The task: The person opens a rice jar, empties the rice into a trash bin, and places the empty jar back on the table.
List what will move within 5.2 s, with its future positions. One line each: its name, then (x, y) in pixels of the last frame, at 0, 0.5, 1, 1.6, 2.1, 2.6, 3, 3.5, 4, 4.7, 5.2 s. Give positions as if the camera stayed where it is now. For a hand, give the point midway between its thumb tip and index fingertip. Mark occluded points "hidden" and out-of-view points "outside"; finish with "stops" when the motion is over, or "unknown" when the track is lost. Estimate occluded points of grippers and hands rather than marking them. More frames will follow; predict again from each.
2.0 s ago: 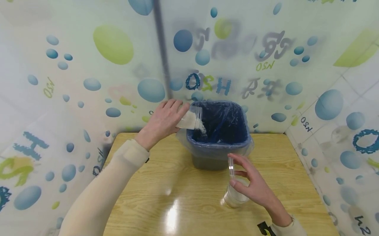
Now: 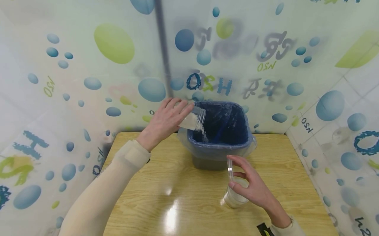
wide clear plastic jar: (191, 117) (191, 117) (192, 117) (192, 116) (193, 116) (194, 116) (195, 115) (196, 115) (197, 117) (200, 123) (201, 120)
left hand: (183, 115) (184, 114) (184, 115) (183, 115) (185, 112) (186, 111) (186, 109) (186, 109) (186, 111) (190, 121) (192, 120)

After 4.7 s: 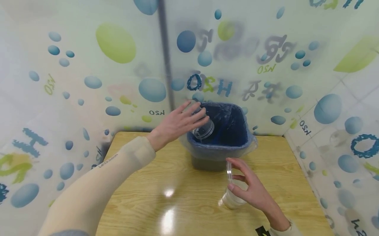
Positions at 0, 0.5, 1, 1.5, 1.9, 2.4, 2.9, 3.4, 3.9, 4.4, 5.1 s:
wide clear plastic jar: (200, 123) (202, 120) (201, 122) (202, 124) (203, 122) (201, 118) (192, 122) (172, 137) (169, 155) (175, 178) (166, 183)
large clear jar lid: (229, 173) (228, 173) (228, 173) (227, 173) (227, 173) (228, 172) (228, 173) (227, 174) (226, 173) (225, 175) (220, 178)
left hand: (191, 121) (192, 120) (193, 120) (194, 123) (194, 117) (192, 113) (185, 122) (173, 139) (169, 157) (172, 180) (163, 182)
right hand: (225, 171) (223, 171) (223, 171) (223, 171) (222, 171) (223, 171) (223, 171) (222, 171) (222, 172) (220, 174) (216, 176)

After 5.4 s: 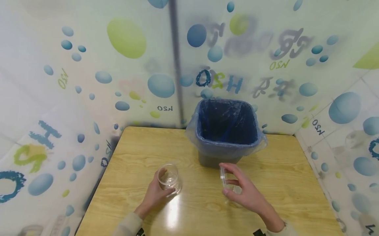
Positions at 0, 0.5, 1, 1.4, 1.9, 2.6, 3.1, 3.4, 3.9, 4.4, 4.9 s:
large clear jar lid: (223, 178) (214, 181) (197, 189) (197, 188) (198, 187) (198, 187) (198, 187) (198, 187) (198, 187) (198, 187) hidden
narrower clear jar of rice: (237, 193) (237, 193) (237, 193) (237, 193) (237, 193) (237, 193) (237, 193) (240, 190) (238, 190) (228, 182) (215, 179)
small clear jar lid: hidden (246, 190) (246, 190) (246, 190) (246, 190) (246, 190) (246, 190) (244, 190) (244, 190) (240, 184) (234, 180)
left hand: (166, 180) (163, 181) (138, 174) (135, 173) (138, 169) (145, 169) (144, 171) (145, 170) (153, 173) (189, 183) (206, 187)
right hand: (219, 177) (208, 181) (189, 187) (190, 186) (196, 189) (239, 182) (236, 185) (236, 188) (236, 187) (232, 182) (224, 177)

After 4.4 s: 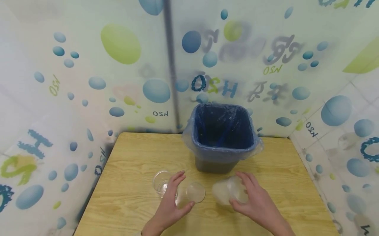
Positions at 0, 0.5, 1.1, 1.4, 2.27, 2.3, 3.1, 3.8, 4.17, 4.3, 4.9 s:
narrower clear jar of rice: (228, 191) (216, 189) (213, 191) (211, 191) (208, 190) (207, 190) (206, 196) (207, 192) (208, 194) (208, 194) (207, 197)
small clear jar lid: (238, 189) (233, 186) (226, 188) (224, 188) (220, 186) (220, 186) (217, 191) (218, 184) (218, 186) (218, 186) (218, 192)
left hand: (187, 189) (203, 193) (204, 192) (204, 193) (201, 192) (201, 192) (201, 197) (201, 192) (202, 193) (202, 194) (203, 197)
right hand: (230, 187) (222, 182) (216, 183) (213, 185) (208, 180) (208, 180) (207, 187) (211, 176) (211, 180) (211, 181) (209, 186)

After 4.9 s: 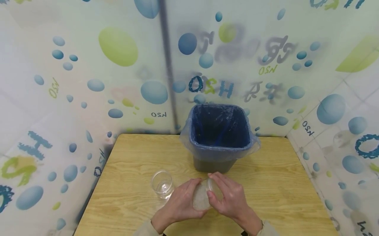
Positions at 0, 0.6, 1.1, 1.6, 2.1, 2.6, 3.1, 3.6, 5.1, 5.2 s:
small clear jar lid: (214, 189) (214, 186) (214, 183) (215, 187) (216, 182) (217, 185) (216, 186) (216, 181) (218, 186) (218, 187)
right hand: (206, 184) (206, 182) (204, 177) (206, 187) (209, 178) (208, 185) (208, 189) (209, 176) (208, 184) (208, 186)

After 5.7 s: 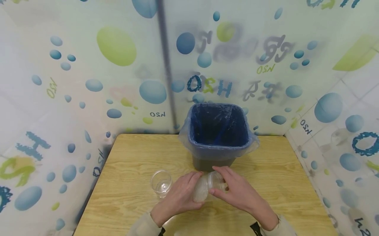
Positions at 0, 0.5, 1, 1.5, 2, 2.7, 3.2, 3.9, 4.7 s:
narrower clear jar of rice: (203, 187) (204, 187) (203, 187) (202, 186) (202, 186) (200, 182) (192, 163) (184, 140) (184, 131)
small clear jar lid: (216, 182) (217, 185) (216, 183) (216, 182) (215, 182) (226, 174) (230, 175) (229, 176) (226, 177)
left hand: (200, 188) (200, 188) (199, 188) (198, 187) (198, 187) (194, 183) (186, 165) (176, 142) (176, 130)
right hand: (208, 179) (207, 183) (208, 180) (208, 179) (209, 180) (221, 172) (226, 173) (224, 175) (221, 176)

